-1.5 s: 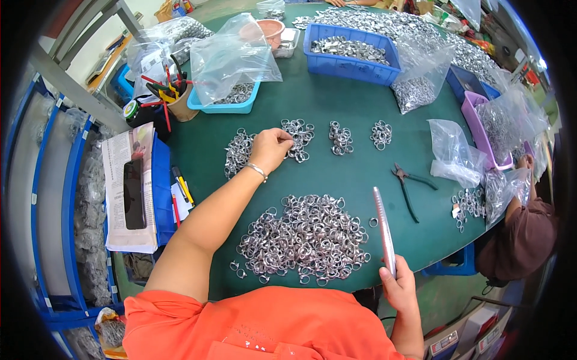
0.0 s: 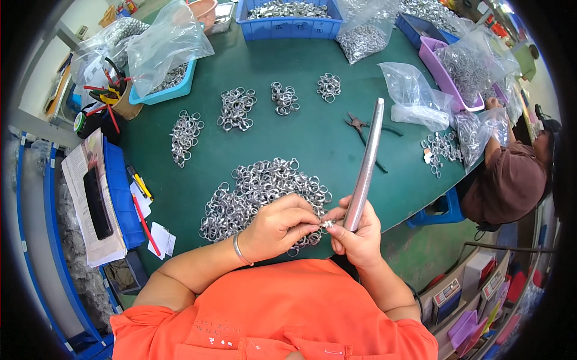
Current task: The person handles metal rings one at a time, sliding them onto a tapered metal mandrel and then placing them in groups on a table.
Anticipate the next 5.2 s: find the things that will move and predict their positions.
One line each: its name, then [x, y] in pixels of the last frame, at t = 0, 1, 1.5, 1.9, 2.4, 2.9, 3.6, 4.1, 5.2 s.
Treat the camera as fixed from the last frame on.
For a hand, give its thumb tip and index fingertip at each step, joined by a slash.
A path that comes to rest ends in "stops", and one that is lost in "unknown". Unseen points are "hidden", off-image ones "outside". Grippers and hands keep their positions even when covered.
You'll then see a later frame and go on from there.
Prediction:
tapered metal mandrel: [365, 167] [361, 167] [293, 205] [278, 212] [280, 210] [291, 208] [273, 214] [284, 215] [365, 192]
silver metal ring: [325, 224] [311, 216] [252, 171] [274, 211] [276, 208] [242, 177] [271, 213] [281, 214] [316, 161]
left hand: [315, 227]/[316, 221] [298, 216]/[302, 213] [247, 181]/[250, 162] [274, 223]/[277, 202] [278, 222]/[279, 201] [238, 174]/[242, 165] [271, 228]/[273, 204] [280, 227]/[278, 207] [316, 159]/[316, 156]
right hand: [332, 224]/[343, 201] [324, 224]/[338, 200] [323, 238]/[323, 211] [316, 244]/[313, 212] [315, 242]/[314, 213] [324, 240]/[321, 215] [312, 243]/[309, 213] [322, 248]/[318, 218] [372, 229]/[374, 212]

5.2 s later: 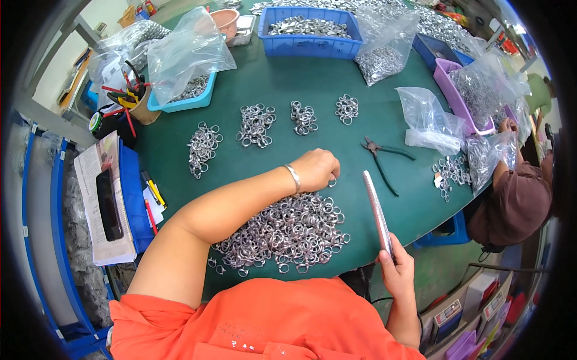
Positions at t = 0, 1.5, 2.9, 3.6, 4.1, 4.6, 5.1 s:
tapered metal mandrel: [378, 214] [360, 182] [368, 188] [371, 191] [349, 188] [306, 220] [298, 222]
silver metal ring: hidden [326, 237] [330, 240] [322, 243] [292, 196] [269, 184] [288, 216]
left hand: [332, 180]/[332, 177] [321, 245]/[319, 235] [318, 245]/[324, 239] [314, 241]/[320, 234] [283, 196]/[289, 192] [259, 187]/[268, 176] [284, 223]/[289, 205]
right hand: [382, 250]/[384, 234] [330, 239]/[342, 209] [336, 245]/[348, 212] [330, 248]/[344, 218] [335, 244]/[343, 212] [331, 256]/[334, 228] [333, 257]/[334, 229]

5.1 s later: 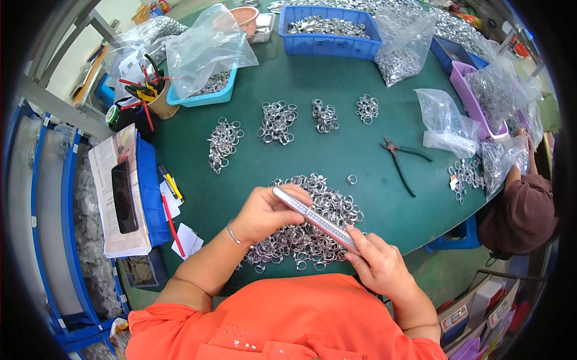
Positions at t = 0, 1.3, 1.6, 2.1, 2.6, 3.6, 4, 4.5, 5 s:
tapered metal mandrel: [316, 220] [316, 225] [312, 231] [328, 227] [358, 221] [489, 186] [533, 138] [392, 190] [384, 210]
silver metal ring: [352, 179] [352, 179] [352, 179] [352, 179] [352, 179] [352, 179] [352, 179] [352, 179] [335, 183]
silver metal ring: [307, 213] [298, 213] [299, 223] [270, 183] [228, 165] hidden hidden hidden hidden
left hand: [303, 220]/[308, 202] [293, 220]/[298, 201] [296, 239]/[302, 216] [268, 191]/[271, 182] [225, 162]/[225, 160] [229, 163]/[226, 162] [223, 173]/[222, 172] [331, 183]/[333, 174] [331, 188]/[330, 183]
right hand: [350, 255]/[352, 227] [344, 257]/[345, 229] [344, 260]/[343, 233] [351, 260]/[351, 235] [371, 255]/[376, 233] [481, 200]/[479, 196] [536, 137]/[532, 135] [384, 232]/[390, 213] [380, 248]/[385, 228]

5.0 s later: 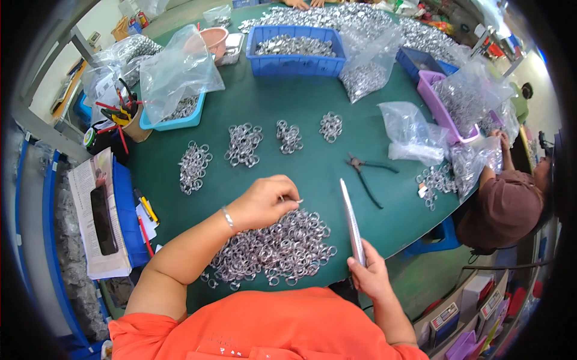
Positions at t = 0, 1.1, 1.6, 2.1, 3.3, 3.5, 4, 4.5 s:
tapered metal mandrel: [352, 222] [348, 224] [341, 221] [307, 184] [302, 203] [301, 204] [310, 201] [309, 206]
silver metal ring: [298, 201] [267, 217] [274, 225] [288, 243] [292, 247] stops
left hand: [295, 205]/[294, 201] [264, 217]/[268, 214] [271, 223]/[275, 218] [283, 250]/[284, 233] [284, 251]/[280, 239] [286, 253]/[282, 240] [283, 247]/[283, 249] [283, 246]/[285, 255]
right hand: [350, 259]/[355, 239] [345, 262]/[350, 242] [336, 263]/[343, 239] [294, 242]/[309, 204] [295, 250]/[303, 215] [296, 250]/[302, 215] [298, 251]/[305, 215] [297, 253]/[302, 222]

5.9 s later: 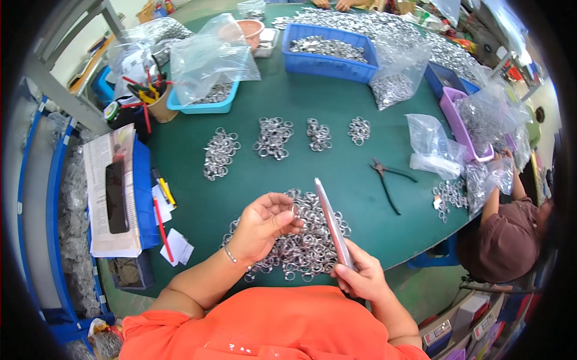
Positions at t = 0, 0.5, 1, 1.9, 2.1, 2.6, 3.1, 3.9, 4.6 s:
tapered metal mandrel: [334, 227] [307, 241] [311, 240] [305, 246] [326, 243] [346, 240] [345, 240] [343, 240] [339, 241]
silver metal ring: [294, 211] [300, 235] [272, 203] [296, 241] [243, 169] [210, 154] hidden hidden hidden
silver metal ring: hidden hidden hidden hidden hidden hidden hidden [257, 207] [279, 212]
left hand: [287, 213]/[294, 204] [293, 242]/[296, 214] [273, 208]/[277, 200] [295, 252]/[300, 234] [240, 172]/[245, 166] [208, 151]/[209, 150] [209, 151]/[209, 150] [259, 211]/[254, 205] [276, 208]/[281, 208]
right hand: [338, 270]/[337, 240] [335, 270]/[334, 245] [333, 272]/[334, 245] [330, 271]/[328, 247] [341, 272]/[343, 247] [353, 270]/[358, 247] [351, 271]/[356, 246] [351, 273]/[355, 249] [347, 273]/[352, 248]

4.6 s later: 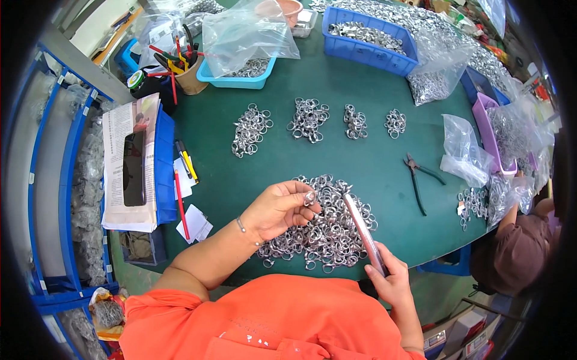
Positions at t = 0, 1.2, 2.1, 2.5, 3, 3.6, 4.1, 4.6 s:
tapered metal mandrel: [364, 234] [358, 236] [353, 237] [350, 237] [352, 238] [353, 237] [352, 238] [338, 236]
silver metal ring: [310, 197] [306, 204] [312, 202] [311, 202] [314, 197] [310, 200] [314, 199] [324, 220]
left hand: [307, 193]/[313, 193] [302, 200]/[311, 195] [300, 195]/[308, 192] [304, 203]/[312, 191] [303, 198]/[305, 193] [309, 205]/[312, 192] [306, 197]/[312, 191] [316, 223]/[317, 197]

